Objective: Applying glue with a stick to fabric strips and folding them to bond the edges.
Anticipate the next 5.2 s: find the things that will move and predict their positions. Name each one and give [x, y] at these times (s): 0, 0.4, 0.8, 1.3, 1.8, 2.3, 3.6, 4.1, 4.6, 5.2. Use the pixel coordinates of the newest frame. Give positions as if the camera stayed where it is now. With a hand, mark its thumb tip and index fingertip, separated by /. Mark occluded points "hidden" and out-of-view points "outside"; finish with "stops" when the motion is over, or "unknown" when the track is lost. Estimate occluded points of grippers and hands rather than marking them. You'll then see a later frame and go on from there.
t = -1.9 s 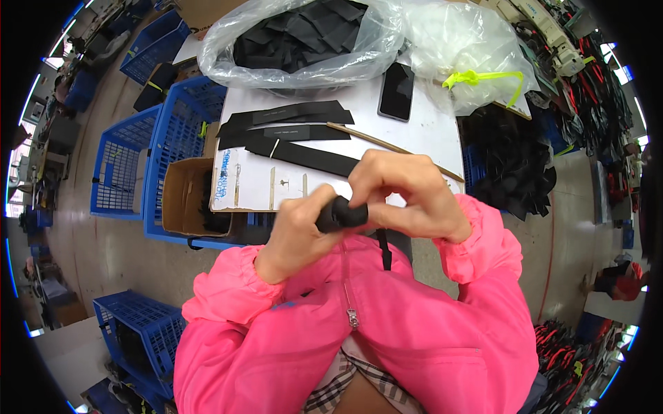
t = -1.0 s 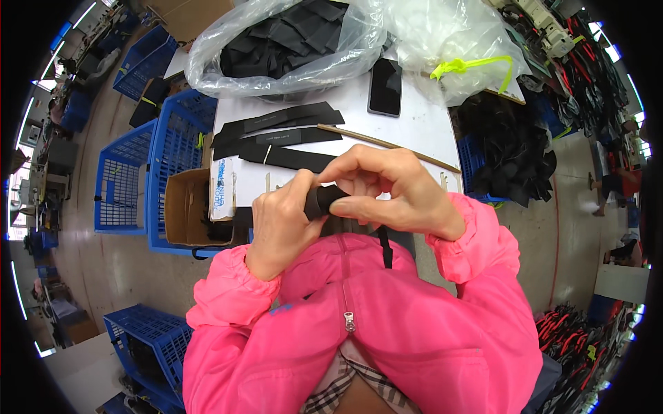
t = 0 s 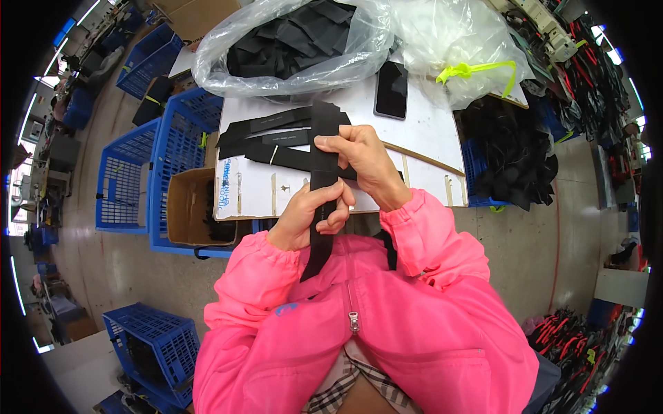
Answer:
black fabric strip with label sleeve: [324, 197] [309, 184] [288, 137] [288, 117] stops
short black label sleeve: hidden hidden hidden hidden hidden [246, 64] [360, 176] [402, 177] [388, 171] [369, 192]
left hand: [339, 183]/[348, 202] [293, 155]/[327, 158] [265, 144]/[278, 137] [295, 168]/[292, 154] [263, 83]/[264, 73] [258, 73]/[253, 72] [330, 160]/[329, 156] [399, 202]/[396, 170] [376, 184]/[378, 178] [363, 185]/[363, 185]
right hand: [317, 141]/[329, 155] [332, 153]/[326, 156] [316, 141]/[320, 146] [322, 174]/[322, 159] [323, 180]/[323, 166] [323, 182]/[322, 168] [391, 184]/[388, 172] [417, 196]/[420, 186] [393, 187]/[395, 181] [379, 189]/[380, 192]

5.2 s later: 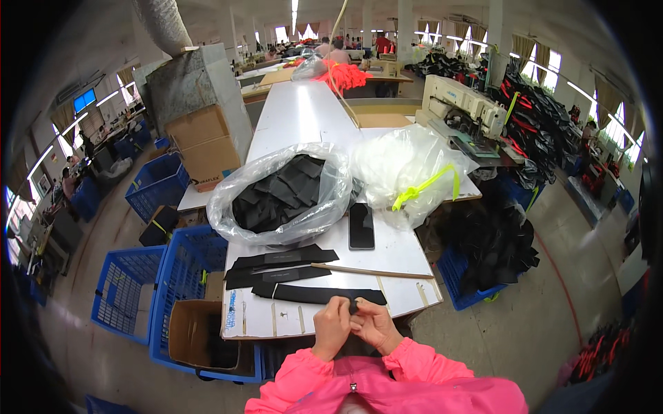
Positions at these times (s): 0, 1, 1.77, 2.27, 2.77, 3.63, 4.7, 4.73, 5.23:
short black label sleeve: [352, 306] [345, 278] [332, 280] [339, 286] [344, 287] [346, 283] [332, 291] [333, 290] [350, 290]
left hand: [347, 302]/[347, 302] [340, 286]/[352, 284] [341, 291]/[337, 297] [335, 292]/[332, 299] [339, 292]/[336, 300] [336, 299]/[340, 291] [329, 299]/[329, 289] [329, 298]/[330, 288] [342, 298]/[346, 289]
right hand: [359, 303]/[361, 305] [362, 284]/[368, 271] [348, 295]/[354, 271] [349, 296]/[342, 272] [353, 302]/[340, 272] [345, 298]/[347, 279] [341, 293]/[342, 285] [340, 294]/[341, 286] [360, 286]/[361, 281]

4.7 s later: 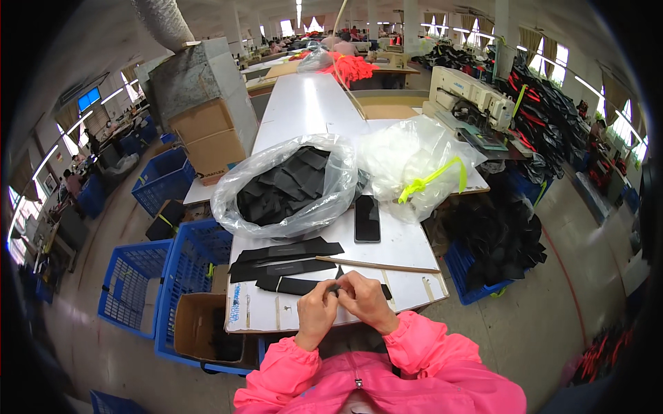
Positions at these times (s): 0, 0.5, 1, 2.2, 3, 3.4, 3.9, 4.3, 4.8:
short black label sleeve: [336, 286] [353, 285] [346, 292] [325, 316] [306, 298] [305, 299] [310, 292] [308, 286] [301, 292]
left hand: [331, 294]/[332, 283] [345, 293]/[349, 284] [334, 295]/[341, 287] [310, 284]/[313, 282] [290, 277]/[298, 294] [293, 277]/[310, 295] [298, 270]/[306, 285] [296, 264]/[307, 280] [291, 265]/[297, 283]
right hand: [342, 290]/[343, 282] [363, 282]/[365, 276] [359, 292]/[357, 290] [322, 324]/[325, 332] [303, 301]/[309, 303] [310, 301]/[315, 303] [303, 296]/[302, 291] [302, 288]/[308, 285] [302, 298]/[301, 304]

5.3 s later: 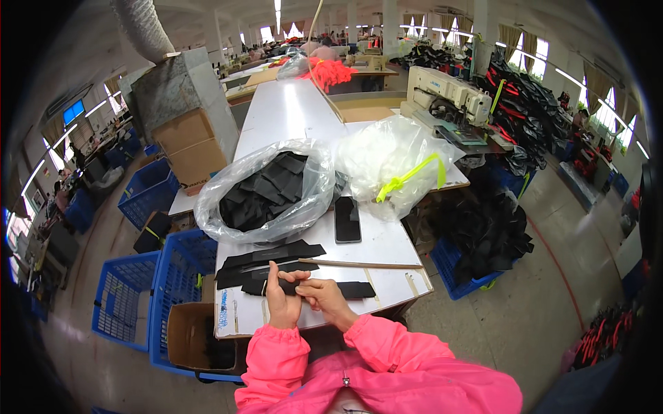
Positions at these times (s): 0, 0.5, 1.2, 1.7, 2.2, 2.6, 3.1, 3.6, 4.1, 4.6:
short black label sleeve: [289, 287] [285, 292] [281, 301] [253, 306] [256, 290] [234, 270] [238, 284] [228, 287] [275, 293] [292, 288]
wooden stick: [362, 265] [362, 265] [362, 265] [358, 262] [317, 302] [288, 308] [269, 294] [288, 297] [361, 264] [360, 261]
left hand: [273, 264]/[286, 282] [280, 268]/[283, 285] [274, 274]/[277, 293] [241, 285]/[254, 301] [240, 271]/[253, 281] [242, 263]/[254, 287] [255, 276]/[263, 297] [236, 275]/[255, 280] [258, 300]/[257, 283] [286, 304]/[277, 275]
right hand: [299, 288]/[298, 290] [294, 310]/[287, 297] [286, 318]/[286, 303] [381, 268]/[382, 261] [374, 316]/[367, 306] [324, 328]/[318, 327] [313, 316]/[306, 309] [335, 311]/[328, 306] [383, 267]/[381, 258] [307, 287]/[308, 288]

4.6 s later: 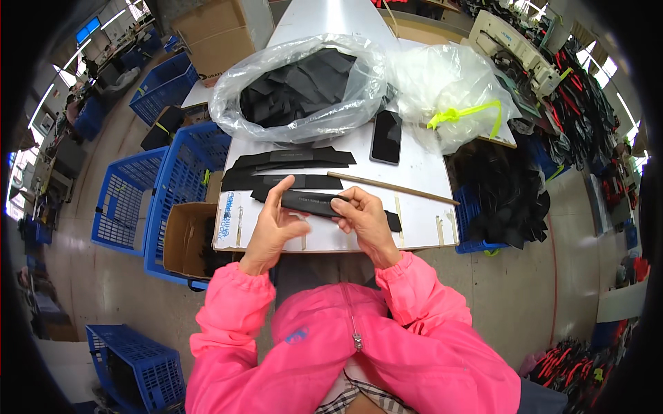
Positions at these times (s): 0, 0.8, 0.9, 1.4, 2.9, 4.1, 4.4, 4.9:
short black label sleeve: [313, 203] [314, 247] [325, 246] [323, 230] [317, 209] [317, 211] [318, 218] [309, 219]
long black fabric strip: hidden [319, 205] [323, 204] [382, 203] [386, 235] [396, 241] [376, 243] [343, 248]
left hand: [303, 223]/[297, 184] [314, 243]/[315, 225] [317, 244]/[321, 221] [314, 231]/[315, 204] [340, 204]/[342, 206] [302, 179]/[311, 198] [306, 186]/[318, 201] [291, 189]/[313, 194]
right hand: [331, 205]/[331, 206] [315, 204]/[317, 201] [317, 200]/[318, 198] [402, 201]/[398, 198] [373, 220]/[378, 210] [377, 232]/[381, 231] [362, 229]/[366, 229] [329, 253]/[330, 232]

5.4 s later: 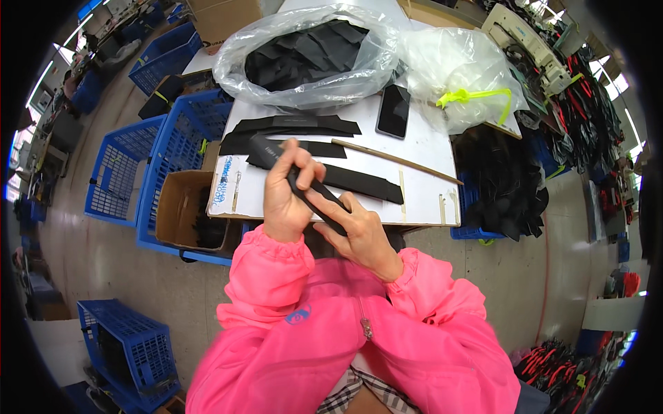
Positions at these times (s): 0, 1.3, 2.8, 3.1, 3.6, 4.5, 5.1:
short black label sleeve: [278, 160] [308, 187] [335, 230] [337, 230] [339, 232] [319, 192] [265, 134]
long black fabric strip: [317, 195] [308, 190] [347, 228] [352, 221] [343, 207] [310, 184] [269, 133]
left hand: [295, 147]/[295, 151] [343, 180]/[328, 188] [352, 227]/[334, 223] [368, 230]/[344, 228] [359, 205]/[355, 233] [296, 159]/[326, 158] [264, 124]/[263, 132]
right hand: [325, 224]/[316, 196] [356, 244]/[366, 206] [357, 242]/[362, 223] [375, 205]/[379, 203] [345, 152]/[346, 166] [338, 206]/[341, 216] [350, 189]/[354, 177]

